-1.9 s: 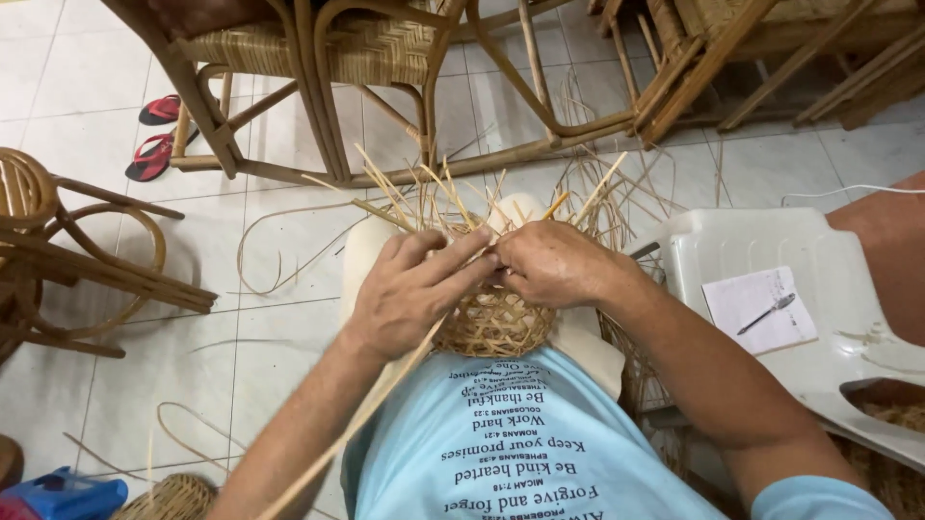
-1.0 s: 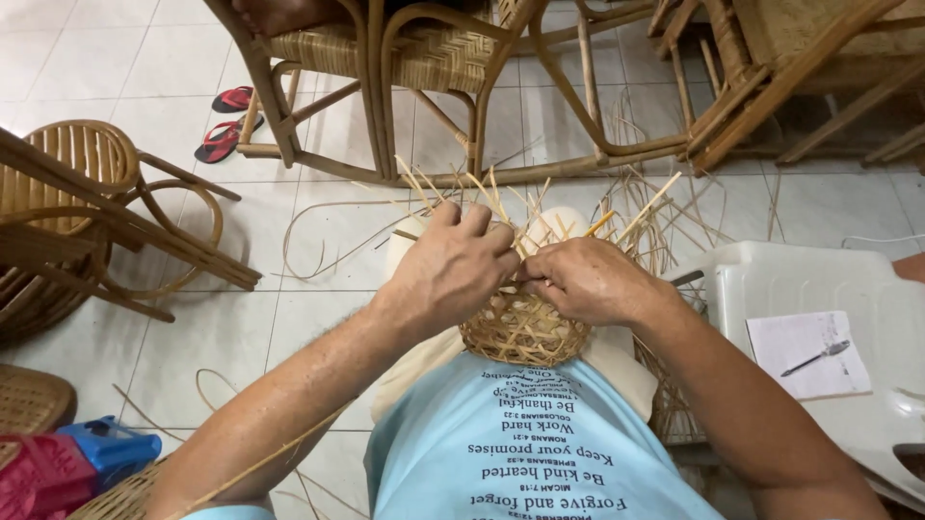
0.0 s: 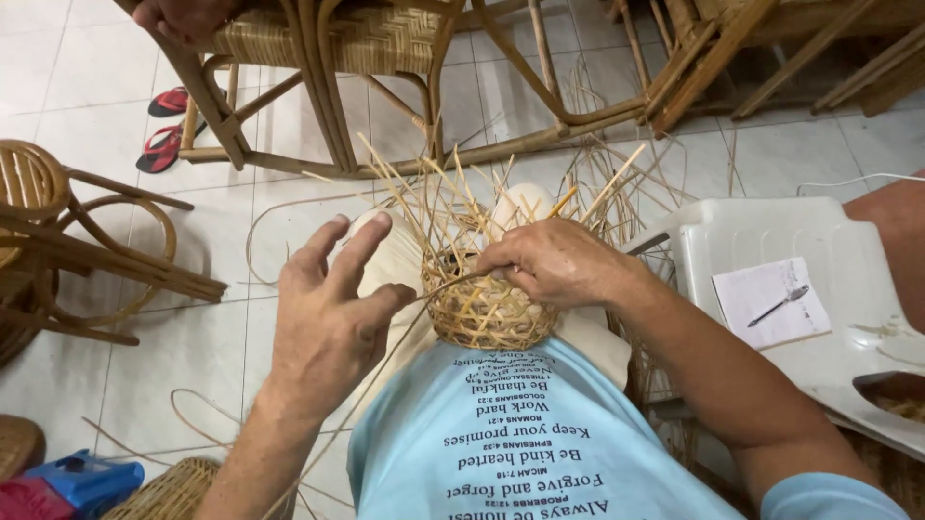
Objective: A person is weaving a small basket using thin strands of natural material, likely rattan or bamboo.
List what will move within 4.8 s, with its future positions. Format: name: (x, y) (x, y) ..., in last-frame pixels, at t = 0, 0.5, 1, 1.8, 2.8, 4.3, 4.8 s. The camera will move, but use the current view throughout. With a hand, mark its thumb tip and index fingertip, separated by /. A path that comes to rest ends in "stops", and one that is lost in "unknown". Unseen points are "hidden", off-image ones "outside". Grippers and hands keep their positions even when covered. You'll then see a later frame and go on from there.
small woven rattan basket: (490, 296) (493, 297) (495, 299) (506, 298) (500, 300) (502, 286) (507, 283)
long thin rattan weaving strand: (369, 383) (390, 382) (251, 215) (335, 329) (394, 374) (395, 380) (394, 397)
left hand: (385, 287)/(405, 298) (430, 352)/(443, 343) (426, 277)/(388, 209) (478, 275)/(481, 260) (489, 268)/(487, 276) (482, 267)/(486, 257) (484, 264)/(487, 256)
right hand: (495, 269)/(480, 275) (504, 273)/(483, 271) (501, 271)/(493, 275) (508, 270)/(509, 279) (505, 267)/(504, 279) (600, 306)/(580, 281) unknown

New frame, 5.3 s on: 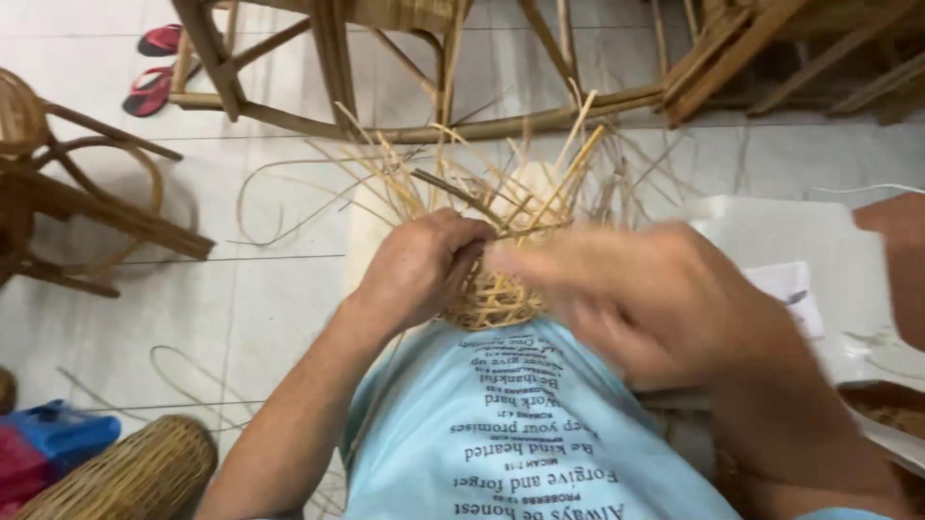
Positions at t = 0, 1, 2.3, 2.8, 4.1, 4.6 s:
long thin rattan weaving strand: (384, 368) (387, 375) (404, 324) (363, 237) (406, 354) (329, 358)
left hand: (481, 249)/(495, 237) (483, 249)/(490, 245) (463, 281)/(489, 251) (440, 274)/(454, 224) (439, 304)/(432, 303) (505, 308)/(513, 299)
right hand: (557, 311)/(498, 288) (523, 229)/(505, 242) (501, 242)/(502, 248) (498, 239)/(502, 249) (501, 246)/(513, 251) (516, 248)/(522, 255)

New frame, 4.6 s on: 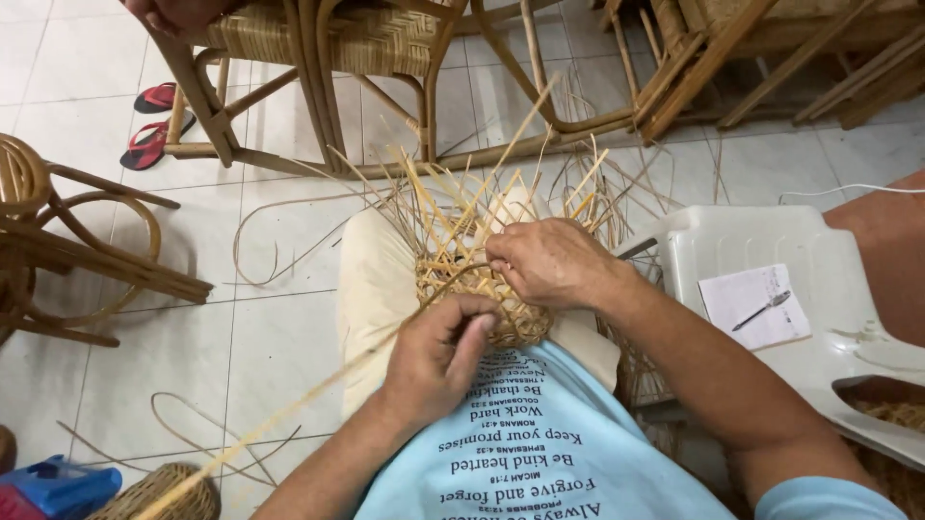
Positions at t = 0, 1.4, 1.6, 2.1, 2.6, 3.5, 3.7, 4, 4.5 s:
small woven rattan basket: (484, 292) (495, 297) (506, 298) (497, 303) (491, 305) (494, 297) (498, 298) (499, 301) (504, 292)
long thin rattan weaving strand: (325, 384) (327, 275) (310, 275) (313, 250) (303, 305) (320, 272) (326, 281) (321, 289) (335, 295)
left hand: (488, 323)/(496, 314) (456, 276)/(466, 257) (469, 268)/(474, 254) (476, 271)/(482, 269) (472, 276)/(475, 265) (463, 267)/(476, 261) (469, 265)/(481, 256) (468, 270)/(482, 263) (478, 270)/(487, 261)
right hand: (499, 266)/(506, 273) (494, 271)/(505, 279) (511, 263)/(518, 274) (506, 265)/(510, 272) (486, 270)/(494, 273) (496, 247)/(485, 253) (496, 247)/(489, 257) (493, 248)/(493, 259) (575, 228)/(572, 196)

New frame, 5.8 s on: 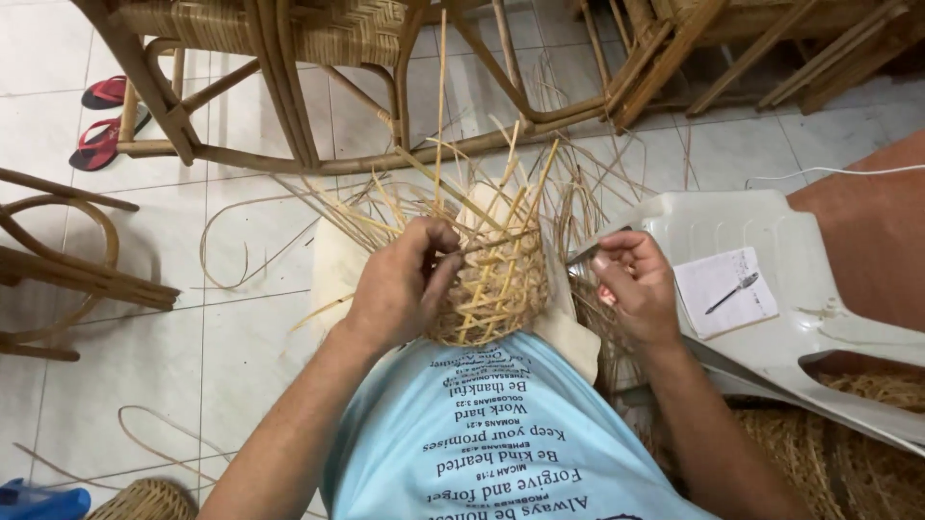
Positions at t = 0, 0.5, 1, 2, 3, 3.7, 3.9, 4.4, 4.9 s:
long thin rattan weaving strand: (332, 302) (307, 299) (295, 280) (288, 328) (279, 390) (281, 402) (284, 394) (294, 417) (292, 283)
left hand: (459, 264)/(453, 243) (465, 269)/(457, 244) (466, 266)/(479, 205) (447, 270)/(470, 248) (454, 236)/(465, 226) (443, 256)/(441, 243) (432, 250)/(416, 249) (427, 283)/(425, 267) (433, 333)/(434, 306)
right hand: (594, 257)/(600, 239) (501, 255)/(467, 224) (490, 250)/(495, 257) (478, 256)/(480, 260) (483, 263)/(482, 260) (487, 260)/(484, 263) (484, 258)/(480, 260) (481, 260)/(479, 260) (485, 260)/(486, 260)

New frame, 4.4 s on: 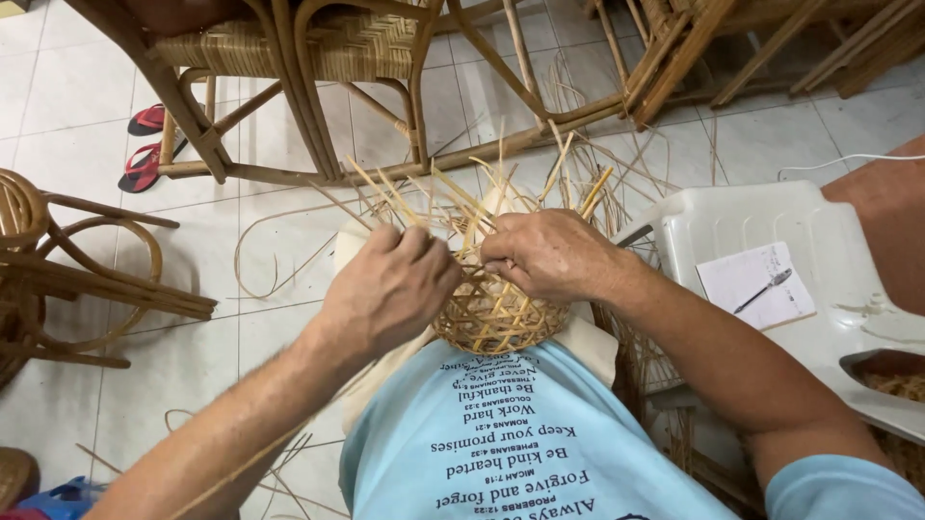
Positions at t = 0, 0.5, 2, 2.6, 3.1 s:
long thin rattan weaving strand: (311, 419) (308, 292) (320, 258) (329, 263) (307, 284)
left hand: (435, 289)/(433, 273) (441, 336)/(441, 310) (484, 282)/(484, 275) (478, 288)/(474, 283) (487, 272)/(489, 265)
right hand: (487, 265)/(486, 265) (491, 264)/(494, 264) (508, 276)/(515, 283) (499, 280)/(507, 286) (494, 266)/(504, 272)

